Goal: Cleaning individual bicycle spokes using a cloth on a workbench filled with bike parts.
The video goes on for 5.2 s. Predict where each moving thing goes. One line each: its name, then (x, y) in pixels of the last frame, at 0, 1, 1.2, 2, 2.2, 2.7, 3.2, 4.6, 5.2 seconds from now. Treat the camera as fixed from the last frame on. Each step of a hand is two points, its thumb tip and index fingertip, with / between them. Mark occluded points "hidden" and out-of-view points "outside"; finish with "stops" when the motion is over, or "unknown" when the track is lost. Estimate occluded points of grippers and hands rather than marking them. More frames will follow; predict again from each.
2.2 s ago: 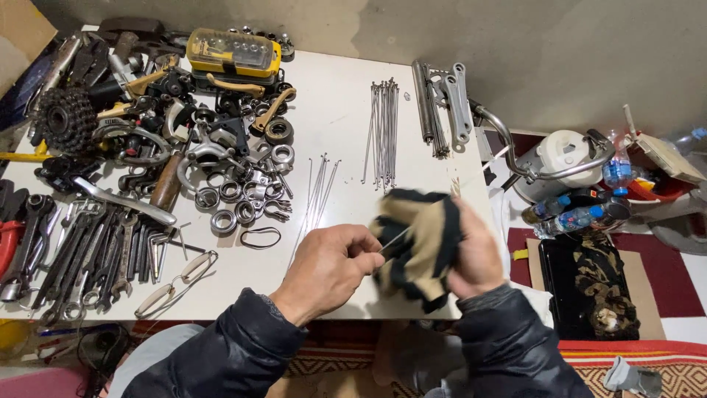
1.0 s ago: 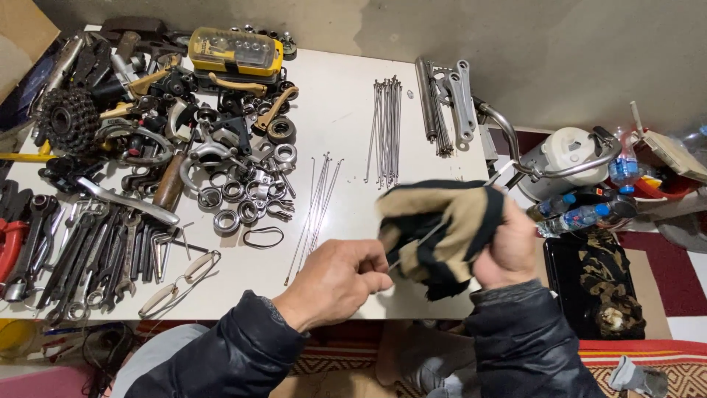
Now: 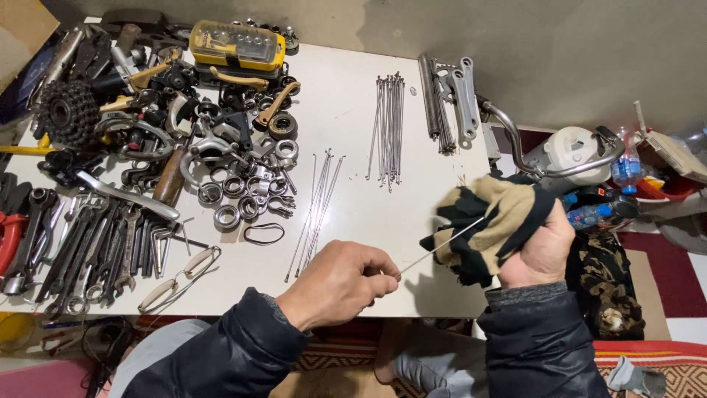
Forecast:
black and tan striped cloth: (492, 227) (445, 235) (413, 250) (444, 236) (422, 248) (485, 225) (434, 237) (486, 217) (415, 253)
thin metal bicycle spoke: (470, 227) (460, 211) (447, 200) (465, 209) (459, 201) (472, 222) (458, 202) (480, 219) (477, 187)
left hand: (394, 282)/(397, 284) (393, 267)/(394, 268) (391, 266)/(389, 268) (397, 265)/(401, 269) (398, 261)/(406, 265) (399, 275)/(403, 277) (401, 269)/(407, 267) (405, 274)/(402, 277) (400, 252)/(409, 250)
right hand: (504, 197)/(475, 187) (483, 193)/(448, 193) (443, 208)/(450, 226) (490, 191)/(456, 196) (453, 221)/(443, 216) (519, 198)/(499, 197) (478, 194)/(458, 186) (546, 183)/(484, 172) (443, 228)/(413, 251)

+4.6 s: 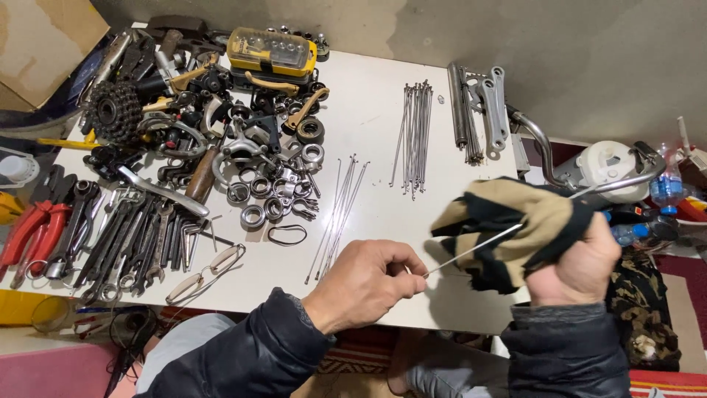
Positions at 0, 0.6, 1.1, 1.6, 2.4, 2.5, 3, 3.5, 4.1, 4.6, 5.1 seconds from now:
black and tan striped cloth: (514, 229) (437, 262) (511, 229) (435, 262) (493, 241) (467, 244) (466, 239) (459, 251) (524, 232) (462, 249) (499, 235)
thin metal bicycle spoke: (508, 231) (506, 198) (503, 240) (492, 196) (493, 238) (491, 224) (475, 243) (483, 224) (504, 251) (484, 223) (498, 230)
left hand: (427, 283)/(424, 286) (423, 260)/(432, 259) (420, 295)/(423, 301) (418, 264)/(418, 263) (422, 300)/(417, 296) (420, 282)/(415, 285) (420, 316)/(412, 313) (413, 281)/(413, 282) (424, 318)/(420, 313) (416, 284)/(425, 287) (415, 276)/(422, 284)
right hand: (581, 197)/(513, 182) (468, 239)/(435, 260) (570, 197)/(481, 186) (448, 244)/(430, 280) (551, 207)/(498, 198) (511, 206)/(474, 209) (518, 200)/(491, 203) (494, 220)/(482, 219) (578, 207)/(536, 187) (499, 211)/(500, 216) (558, 202)/(489, 193)

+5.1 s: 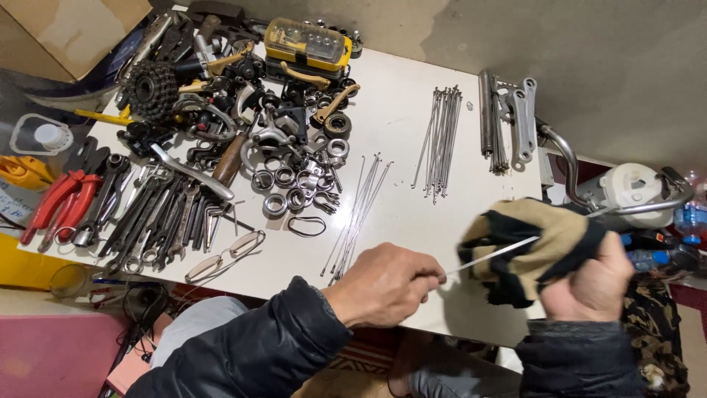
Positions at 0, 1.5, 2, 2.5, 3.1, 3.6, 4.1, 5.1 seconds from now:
black and tan striped cloth: (528, 245) (485, 249) (497, 253) (447, 256) (458, 245) (447, 259) (461, 252) (508, 242)
thin metal bicycle spoke: (528, 240) (516, 233) (527, 232) (523, 244) (443, 289) (458, 233) (472, 242) (497, 251)
left hand: (438, 278)/(443, 287) (432, 280)/(435, 282) (437, 273)/(441, 275) (455, 236)/(436, 270) (448, 269)/(448, 283) (435, 261)/(430, 279) (438, 259)/(445, 257) (439, 294)/(447, 299)
right hand: (595, 217)/(520, 203) (549, 219)/(525, 209) (545, 231)/(501, 225) (462, 253)/(460, 234) (483, 240)/(480, 224) (464, 243)/(448, 231) (488, 234)/(478, 226) (555, 205)/(484, 196)

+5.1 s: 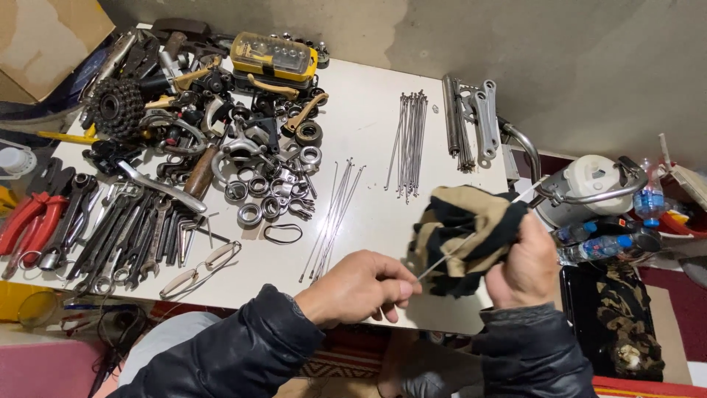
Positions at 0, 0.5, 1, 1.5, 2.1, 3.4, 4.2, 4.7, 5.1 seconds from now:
black and tan striped cloth: (467, 235) (497, 234) (463, 237) (466, 237) (465, 239) (444, 247) (451, 246) (463, 241) (475, 241)
thin metal bicycle spoke: (462, 245) (486, 243) (447, 264) (447, 273) (444, 280) (427, 271) (433, 273) (454, 264) (478, 242)
left hand: (410, 291)/(419, 295) (411, 298)/(405, 300) (428, 298)/(420, 299) (430, 305)/(429, 310) (429, 308)/(431, 317) (424, 292)/(415, 294) (424, 297)/(417, 304) (424, 311)/(421, 311) (418, 296)/(426, 300)
right hand: (504, 197)/(443, 194) (547, 202)/(492, 190) (509, 200)/(451, 193) (513, 201)/(457, 193) (511, 200)/(456, 195) (472, 214)/(451, 215) (488, 212)/(454, 208) (507, 207)/(473, 202) (516, 214)/(478, 209)

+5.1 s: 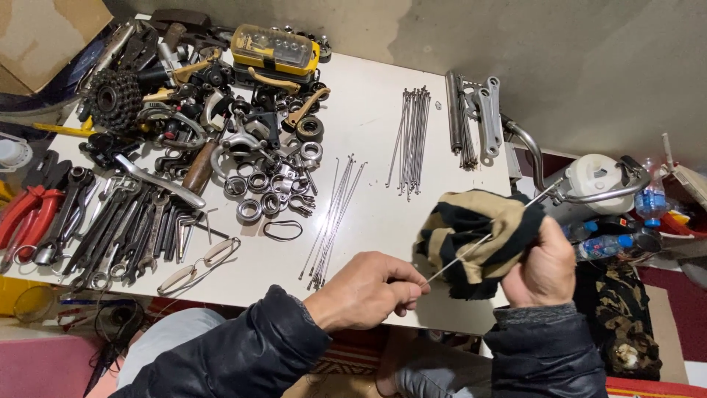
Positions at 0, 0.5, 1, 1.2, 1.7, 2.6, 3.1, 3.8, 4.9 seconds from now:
black and tan striped cloth: (478, 239) (419, 268) (469, 232) (504, 232) (418, 250) (442, 247) (475, 236) (424, 271) (430, 264)
thin metal bicycle spoke: (482, 240) (461, 194) (494, 224) (497, 234) (476, 170) (479, 208) (489, 229) (458, 196) (467, 198)
left hand: (420, 294)/(428, 298) (407, 262)/(410, 262) (421, 288)/(429, 289) (424, 298)/(425, 296) (417, 253)/(421, 251) (408, 268)/(414, 267) (419, 290)/(425, 295) (407, 262)/(414, 267) (409, 265)/(416, 269)
right hand: (521, 211)/(482, 207) (426, 241)/(415, 247) (520, 195)/(442, 191) (558, 202)/(498, 186) (428, 240)/(423, 248) (461, 214)/(401, 217) (501, 203)/(492, 235) (433, 233)/(423, 246) (448, 231)/(433, 244)

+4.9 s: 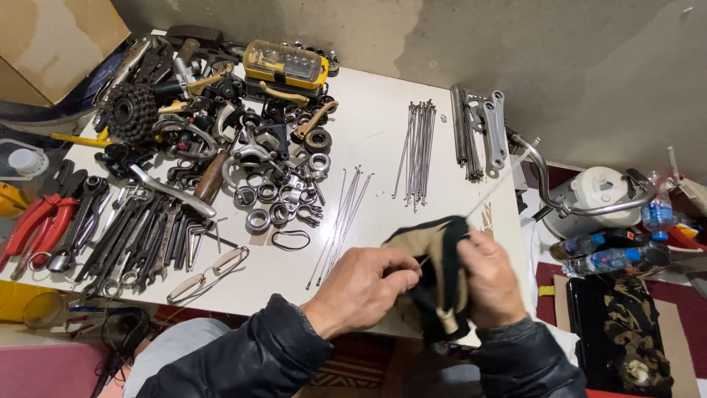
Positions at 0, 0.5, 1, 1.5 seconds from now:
black and tan striped cloth: (436, 274) (454, 262) (449, 259) (429, 277)
thin metal bicycle spoke: (473, 210) (483, 226) (475, 226) (462, 206)
left hand: (416, 275)/(423, 279) (414, 280)/(426, 290) (417, 285)/(424, 295) (418, 275)/(420, 286)
right hand: (454, 241)/(439, 254) (484, 230)/(462, 230) (479, 224)/(453, 231) (443, 243)/(430, 258)

